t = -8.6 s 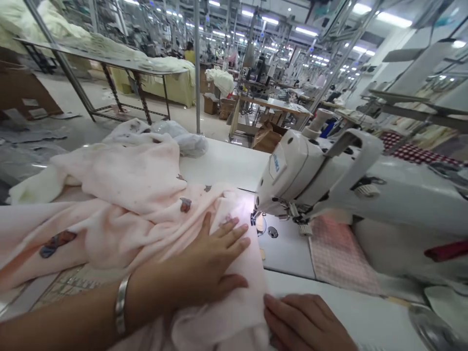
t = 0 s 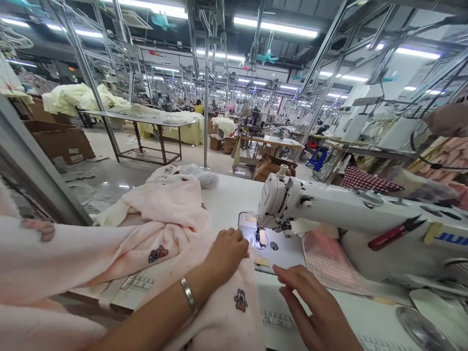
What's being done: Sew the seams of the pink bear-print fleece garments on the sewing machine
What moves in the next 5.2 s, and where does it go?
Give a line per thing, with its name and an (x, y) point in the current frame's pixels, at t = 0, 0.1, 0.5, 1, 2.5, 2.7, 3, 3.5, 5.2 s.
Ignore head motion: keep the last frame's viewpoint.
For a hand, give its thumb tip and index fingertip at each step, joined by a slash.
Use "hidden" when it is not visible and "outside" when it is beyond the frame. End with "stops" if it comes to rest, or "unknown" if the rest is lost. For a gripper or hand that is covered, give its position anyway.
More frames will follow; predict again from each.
pink bear-print fleece garment: (165, 263) (162, 265) (168, 275) (190, 289) (179, 254) (181, 249) (183, 249) (180, 250) (186, 223)
left hand: (250, 249)/(246, 249) (254, 252)/(250, 256) (265, 281)/(262, 282) (228, 163)/(237, 156) (247, 270)/(247, 266) (250, 261)/(245, 263) (248, 260)/(247, 261) (245, 259)/(247, 263) (252, 224)/(252, 222)
right hand: (288, 292)/(275, 270) (287, 288)/(273, 263) (311, 263)/(306, 257) (260, 322)/(278, 265) unknown

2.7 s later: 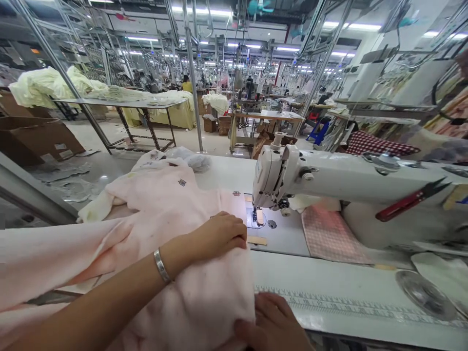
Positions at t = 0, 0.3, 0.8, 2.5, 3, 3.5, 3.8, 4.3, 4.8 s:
pink bear-print fleece garment: (168, 239) (172, 239) (169, 240) (176, 210) (170, 231) (172, 224) (173, 226) (185, 230) (188, 228)
left hand: (246, 244)/(241, 246) (245, 242)/(244, 243) (242, 241)/(244, 245) (249, 205)/(248, 203) (231, 231)/(237, 222) (204, 244)/(214, 229) (237, 241)/(235, 238) (251, 259)/(248, 258) (258, 238)/(255, 245)
right hand: (247, 327)/(238, 325) (252, 308)/(244, 313) (257, 303)/(244, 309) (258, 228)/(251, 223) (181, 225)/(179, 213) (257, 278)/(257, 272) (262, 265)/(255, 257) (267, 247)/(263, 245) (273, 235)/(278, 242)

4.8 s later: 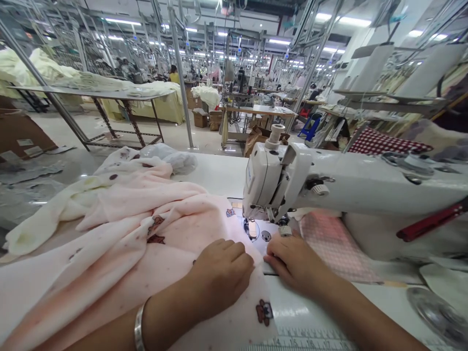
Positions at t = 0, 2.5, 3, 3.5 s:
pink bear-print fleece garment: (157, 253) (155, 221) (154, 254) (156, 249)
left hand: (250, 264)/(246, 271) (243, 242)/(246, 236) (232, 324)/(246, 299) (242, 264)/(244, 246)
right hand: (268, 254)/(274, 261) (261, 226)/(263, 223) (254, 246)/(261, 248) (271, 231)/(265, 233)

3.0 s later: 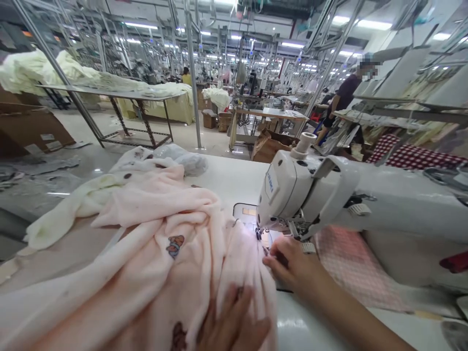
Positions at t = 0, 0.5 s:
left hand: (245, 343)/(260, 317) (255, 276)/(257, 257)
right hand: (266, 257)/(274, 259) (285, 242)/(278, 243)

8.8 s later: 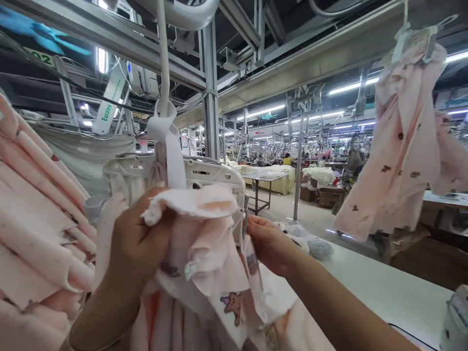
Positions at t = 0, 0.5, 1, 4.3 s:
pink bear-print fleece garment: (282, 297) (293, 335) outside (302, 343)

